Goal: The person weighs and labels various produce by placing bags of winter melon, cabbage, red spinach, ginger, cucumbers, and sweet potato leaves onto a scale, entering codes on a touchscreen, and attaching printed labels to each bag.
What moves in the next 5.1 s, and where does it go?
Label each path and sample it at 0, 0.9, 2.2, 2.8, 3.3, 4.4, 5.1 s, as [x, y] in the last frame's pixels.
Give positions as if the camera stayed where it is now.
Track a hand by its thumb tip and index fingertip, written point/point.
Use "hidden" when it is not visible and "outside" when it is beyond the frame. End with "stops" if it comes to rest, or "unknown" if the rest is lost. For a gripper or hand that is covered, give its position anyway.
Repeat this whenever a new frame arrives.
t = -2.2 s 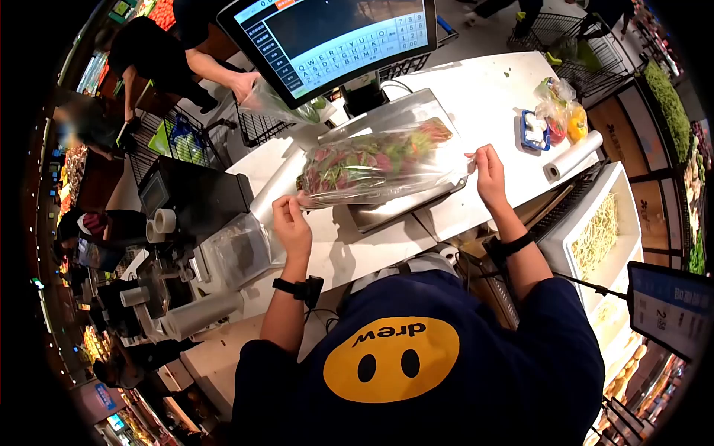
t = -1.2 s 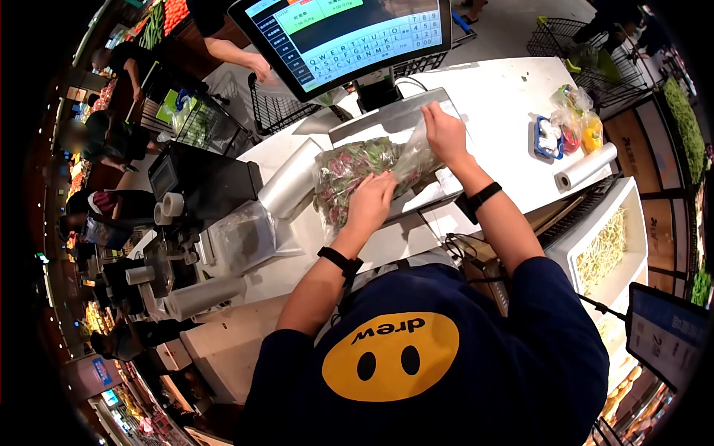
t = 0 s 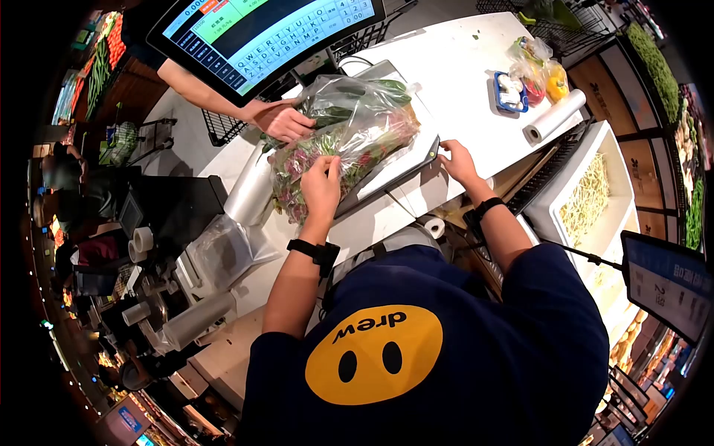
clear bag of red spinach: [340, 156] [320, 170] [311, 174] [208, 186] [177, 169] [168, 168] hidden
clear bag of cucumbers: [340, 104] [340, 104] [340, 104] [340, 104] [340, 104] [343, 130] [348, 130]
white printed price label: [438, 152] [344, 145] hidden [229, 173] [188, 156] hidden hidden
left hand: [338, 159]/[334, 160] [339, 163]/[336, 164] [360, 257]/[358, 247] [235, 202]/[235, 196] [193, 179]/[195, 174] [185, 182]/[189, 175] [233, 218]/[231, 213]
right hand: [439, 156]/[442, 146] [347, 139]/[343, 130] [380, 171]/[354, 144] [279, 189]/[264, 168] [239, 78]/[214, 48] [352, 144]/[318, 116] [299, 15]/outside

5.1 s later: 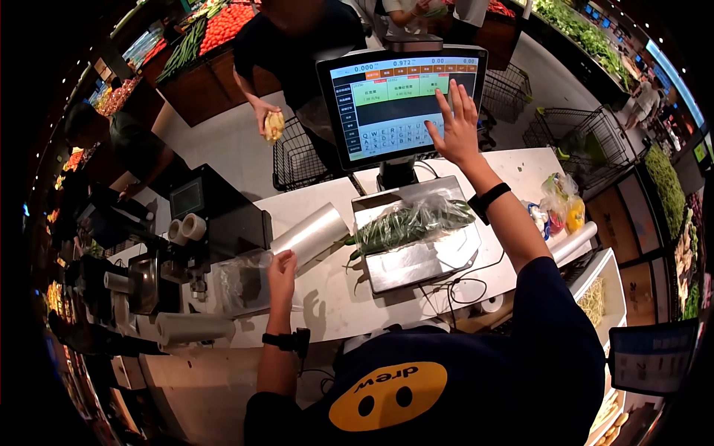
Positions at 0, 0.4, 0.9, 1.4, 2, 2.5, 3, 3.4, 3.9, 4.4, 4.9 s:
clear bag of cucumbers: [411, 223] [411, 223] [411, 223] [395, 232] [369, 264] [415, 226] stops
left hand: [293, 257]/[291, 251] [300, 269]/[300, 266] [339, 269]/[334, 261] [354, 282]/[348, 267] [310, 309]/[299, 297] [335, 298]/[329, 287] [336, 297]/[330, 287] [328, 304]/[321, 293] [326, 307]/[319, 296] [329, 303]/[322, 292] [358, 278]/[355, 266]
right hand: [429, 122]/[437, 92] [472, 125]/[493, 100] [493, 200]/[507, 184] [424, 244]/[418, 216] [401, 272]/[388, 242] [445, 236]/[436, 207] [458, 162]/[457, 147] [439, 124]/[442, 93] [390, 145]/[382, 111] [463, 139]/[475, 108] [513, 191]/[531, 171]

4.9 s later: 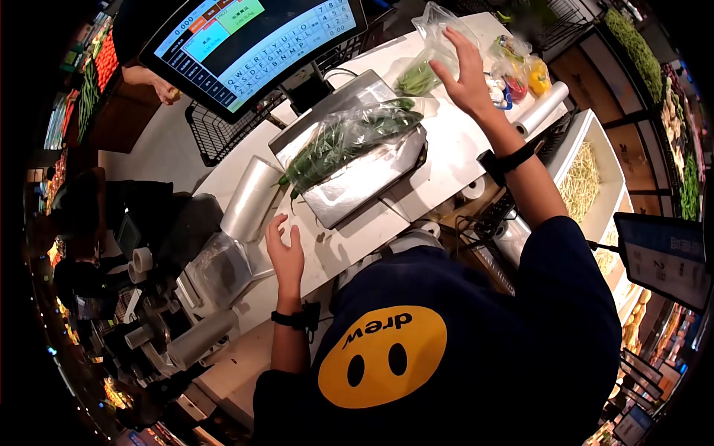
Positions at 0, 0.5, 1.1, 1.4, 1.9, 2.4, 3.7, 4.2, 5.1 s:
clear bag of cucumbers: [351, 140] [351, 140] [353, 138] [351, 145] [350, 147] [354, 131] [354, 146] [343, 149] [309, 163]
left hand: [293, 228]/[285, 217] [294, 231]/[285, 221] [346, 168]/[328, 129] [334, 156]/[332, 141] [364, 148]/[350, 120] [363, 157]/[341, 124] [347, 162]/[345, 140] [346, 162]/[344, 142] [340, 158]/[342, 146]
right hand: [431, 63]/[447, 32] [386, 130]/[381, 89] [398, 146]/[394, 143] [366, 77]/[368, 78] [359, 84]/[364, 81] [381, 134]/[362, 106] [434, 158]/[436, 155] [375, 139]/[376, 132] [363, 146]/[353, 129]

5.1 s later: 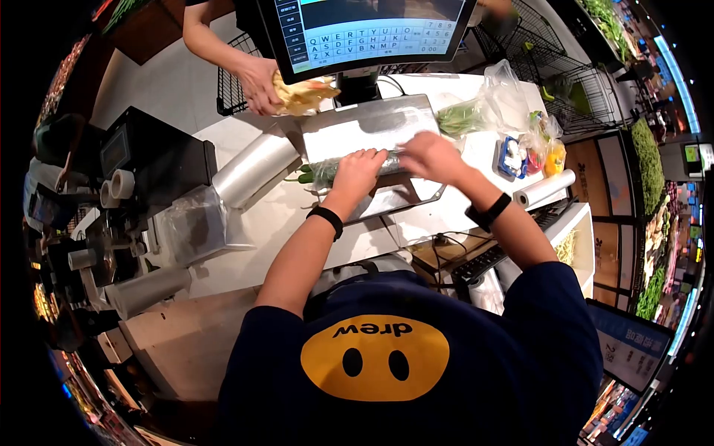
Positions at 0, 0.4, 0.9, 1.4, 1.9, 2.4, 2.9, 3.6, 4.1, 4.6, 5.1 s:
clear bag of cucumbers: [374, 166] [354, 188] [106, 247] [89, 245] [58, 202] [58, 202] hidden hidden hidden hidden hidden
left hand: [374, 166]/[382, 157] [365, 185]/[375, 166] [216, 265]/[209, 256] [197, 280]/[195, 272] [199, 279]/[197, 272] [209, 273]/[209, 266] [251, 276]/[250, 268] [293, 269]/[292, 262] [318, 246]/[319, 239] [322, 247]/[323, 241] [323, 248]/[324, 243]
right hand: [405, 166]/[402, 146] [417, 192]/[416, 171] [267, 192]/[272, 180] [218, 154]/[226, 150] [214, 114]/[221, 101] [288, 47]/[303, 5] [373, 30]/outside [457, 97]/[490, 75] [455, 194]/[457, 189] [442, 199]/[448, 189] [442, 199]/[448, 188]

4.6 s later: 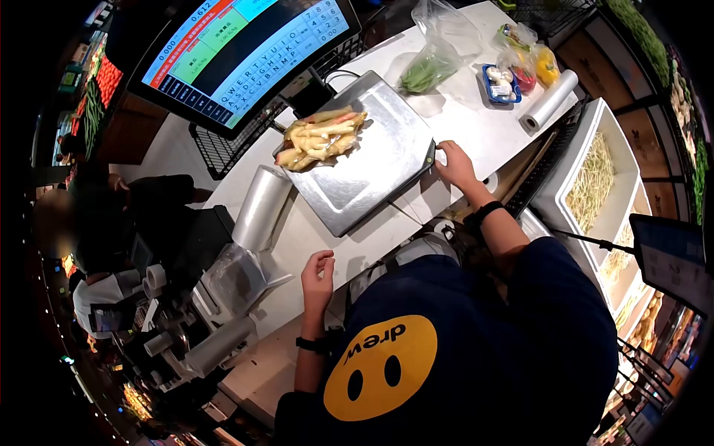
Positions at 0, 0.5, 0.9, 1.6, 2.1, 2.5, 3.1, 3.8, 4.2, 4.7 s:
wrapped pack of ginger: [321, 138] [321, 138] [321, 138] [321, 138] [311, 142] [304, 181] [299, 198] [343, 136] stops
left hand: [331, 260]/[331, 253] [333, 260]/[334, 254] [333, 261]/[334, 255] [329, 265]/[329, 259] [322, 273]/[322, 267] [320, 279]/[319, 274] [326, 284]/[327, 281] [336, 279]/[336, 276] [344, 271]/[344, 268] [335, 281]/[336, 278]
right hand: [437, 162]/[439, 149] [437, 162]/[439, 148] [436, 162]/[438, 147] [421, 122]/[421, 107] [331, 157]/[307, 119] [326, 200]/[297, 162] [318, 216]/[285, 178] [340, 193]/[331, 159] [351, 208]/[348, 196] [266, 92]/[253, 82]

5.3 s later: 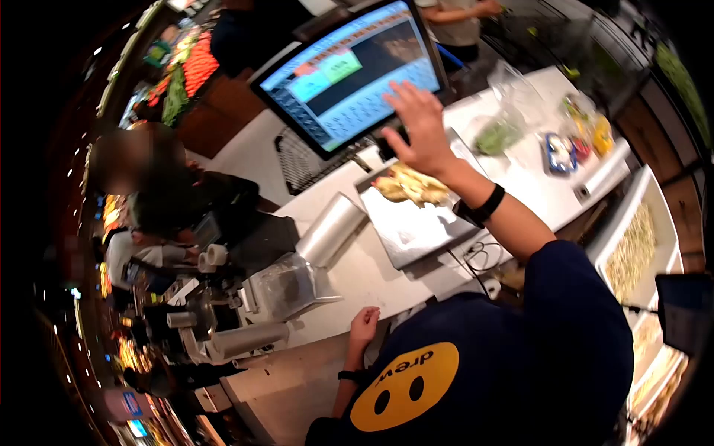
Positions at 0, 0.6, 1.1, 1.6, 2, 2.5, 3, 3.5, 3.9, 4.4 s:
wrapped pack of ginger: [413, 186] [413, 186] [413, 186] [413, 183] [409, 183] [363, 189] [306, 167] [290, 137] stops
clear bag of light green vegetables: [502, 123] [502, 123] [502, 123] [502, 123] [502, 123] [502, 123] [502, 123] [502, 123] [503, 123] [485, 91]
white printed price label: hidden hidden [487, 197] [448, 187] [418, 180] [370, 188] [305, 174] hidden hidden hidden
left hand: [377, 312]/[377, 309] [389, 301]/[389, 298] [380, 309]/[381, 307] [375, 313]/[376, 311] [375, 312]/[376, 311] [358, 314]/[360, 312] [330, 324]/[331, 322] [338, 317]/[340, 315] [361, 305]/[363, 303] [385, 277]/[386, 274]
right hand: [387, 131]/[386, 96] [506, 216]/[508, 207] [491, 198]/[498, 195] [421, 163]/[434, 139] [427, 202]/[414, 162] [369, 217]/[371, 171] [295, 195]/[312, 162] [321, 204]/[320, 185] [513, 121]/[518, 116] [470, 36]/[475, 38]

